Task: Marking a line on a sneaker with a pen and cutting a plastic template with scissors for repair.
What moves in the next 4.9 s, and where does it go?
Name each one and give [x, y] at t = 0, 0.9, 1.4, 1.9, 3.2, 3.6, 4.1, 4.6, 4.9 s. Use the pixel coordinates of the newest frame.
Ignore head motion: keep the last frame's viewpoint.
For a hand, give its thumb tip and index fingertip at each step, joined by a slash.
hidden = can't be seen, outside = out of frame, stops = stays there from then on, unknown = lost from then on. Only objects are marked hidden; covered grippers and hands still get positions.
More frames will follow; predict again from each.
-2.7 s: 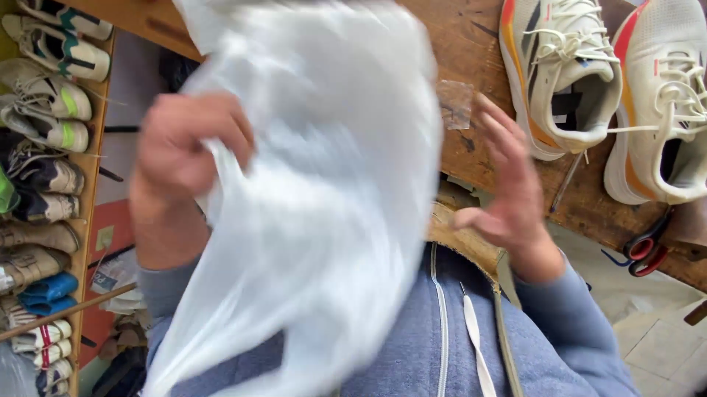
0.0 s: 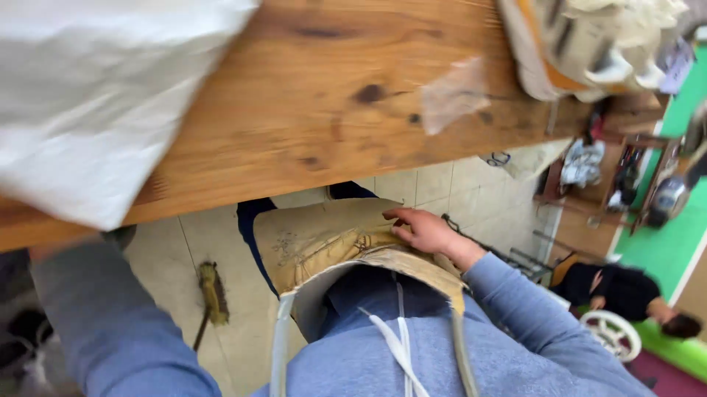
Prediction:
brown leather boot: [634, 112] [618, 127] [619, 110] hidden hidden hidden hidden hidden hidden
red and black scissors: [597, 119] [597, 119] [597, 119] [597, 119] [541, 217] [471, 226] [444, 230] stops
clear plastic template: [453, 95] [453, 95] [453, 95] [453, 95] [427, 158] [431, 165] [428, 175] [428, 177] [432, 181]
left hand: outside [404, 233]/[402, 229] [436, 217]/[424, 210] [454, 166]/[443, 153] [406, 166]/[410, 161] [413, 208]/[399, 206] [417, 181]/[406, 179] [426, 180]/[416, 176] [429, 187]/[421, 184]
right hand: [391, 228]/[384, 213] [607, 141]/[646, 129] [613, 115]/[620, 115] [597, 141]/[605, 139] [518, 227]/[520, 215] [458, 255]/[459, 241] [443, 262]/[435, 246] stops

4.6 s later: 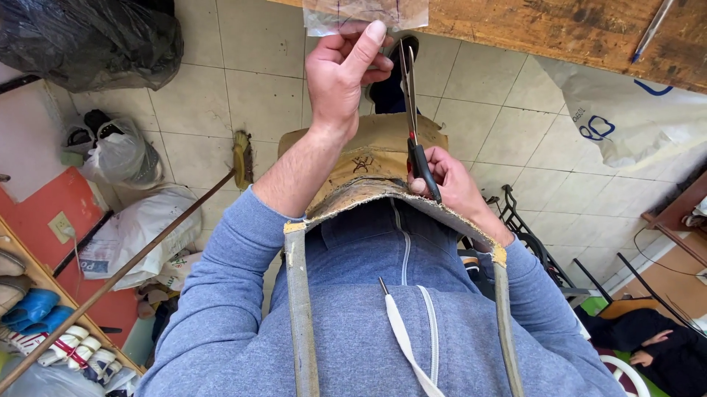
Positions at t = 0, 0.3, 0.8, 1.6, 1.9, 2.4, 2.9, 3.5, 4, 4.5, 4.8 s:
red and black scissors: [414, 135] [412, 129] [410, 117] [407, 105] [407, 103] [407, 103] [408, 105] [409, 109] [410, 109] [414, 104] [415, 105]
clear plastic template: [366, 15] [367, 23] [368, 28] [368, 33] [370, 34] [372, 37] [373, 40] [375, 45] [377, 46] [384, 51] [386, 51]
left hand: [377, 32]/[377, 31] [379, 44]/[378, 43] [388, 37]/[390, 36] [391, 44]/[391, 45] [392, 46]/[393, 47] [393, 46]/[394, 48] [395, 50]/[394, 51] [397, 53]/[395, 54] [398, 53]/[397, 56] [404, 62]/[403, 65] [406, 63]/[405, 65]
right hand: [409, 187]/[416, 168] [407, 183]/[412, 164] [405, 175]/[413, 158] [406, 169]/[415, 152] stops

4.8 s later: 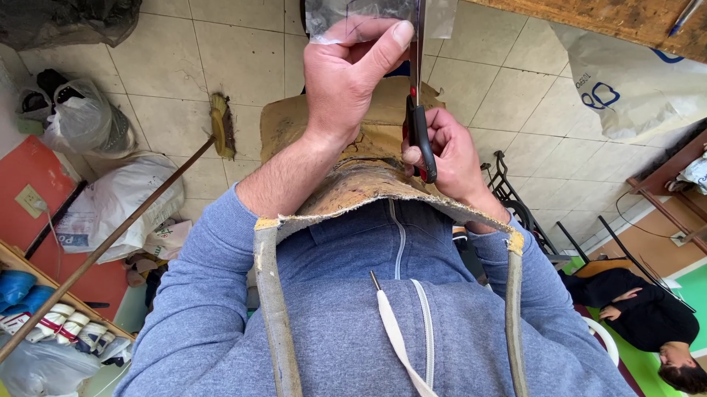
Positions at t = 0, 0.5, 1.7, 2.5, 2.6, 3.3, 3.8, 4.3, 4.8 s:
red and black scissors: [418, 97] [417, 97] [419, 97] [422, 93] [423, 94] [474, 147] [431, 112] [430, 95] [421, 84]
clear plastic template: [380, 18] [379, 20] [382, 28] [386, 28] [387, 26] outside outside outside outside
left hand: [405, 32]/[403, 34] [405, 33]/[403, 35] [410, 41]/[408, 44] [415, 49]/[415, 50] [415, 50]/[412, 52] [364, 11]/[367, 12] [364, 11]/[363, 4] [357, 13]/[358, 17] [351, 11]/[352, 19]
right hand: [402, 153]/[415, 134] [401, 152]/[415, 135] [403, 152]/[416, 135] [405, 149]/[416, 130] [407, 151]/[415, 129] [484, 209]/[467, 176] [447, 175]/[438, 149] [442, 159]/[445, 134] [431, 149]/[437, 123]

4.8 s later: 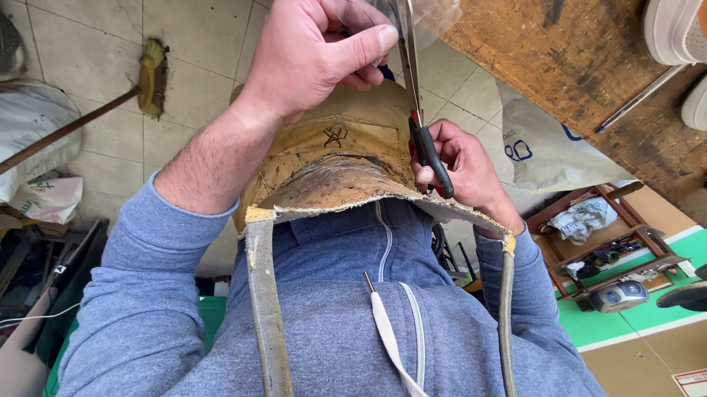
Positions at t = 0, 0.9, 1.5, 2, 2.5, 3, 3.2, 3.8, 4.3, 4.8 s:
clear plastic template: [398, 18] [406, 23] [410, 25] [411, 25] [410, 28] [410, 31] [411, 31] [414, 36] [414, 43] [412, 45]
left hand: [393, 35]/[390, 42] [395, 41]/[388, 53] [395, 39]/[389, 51] [397, 41]/[388, 54] [395, 42]/[386, 51] [395, 41]/[387, 54] [395, 43]/[389, 56] [397, 47]/[387, 59] [399, 53]/[389, 60] [396, 52]/[381, 63]

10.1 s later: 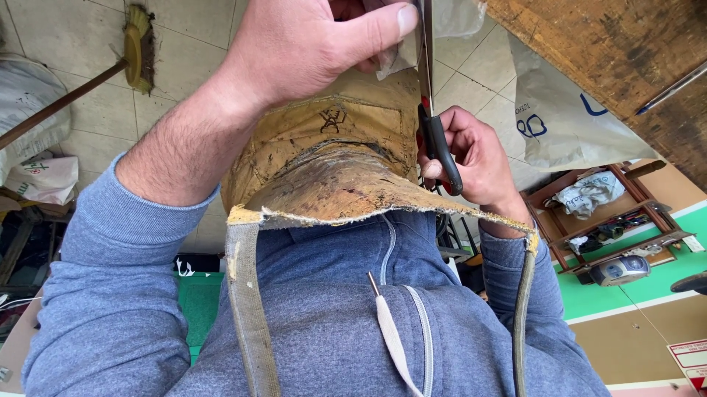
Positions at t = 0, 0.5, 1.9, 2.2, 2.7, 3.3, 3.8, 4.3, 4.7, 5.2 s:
clear plastic template: [422, 28] [420, 32] [418, 40] [420, 42] [421, 44] [420, 46] [421, 45] [419, 47] stops
left hand: [407, 17]/[372, 43] [405, 21]/[369, 44] [408, 30]/[378, 50] [405, 28]/[373, 54] [408, 29]/[380, 53] [406, 31]/[371, 48] [404, 23]/[362, 55] [408, 31]/[378, 58] [405, 33]/[371, 62] [405, 33]/[368, 55]

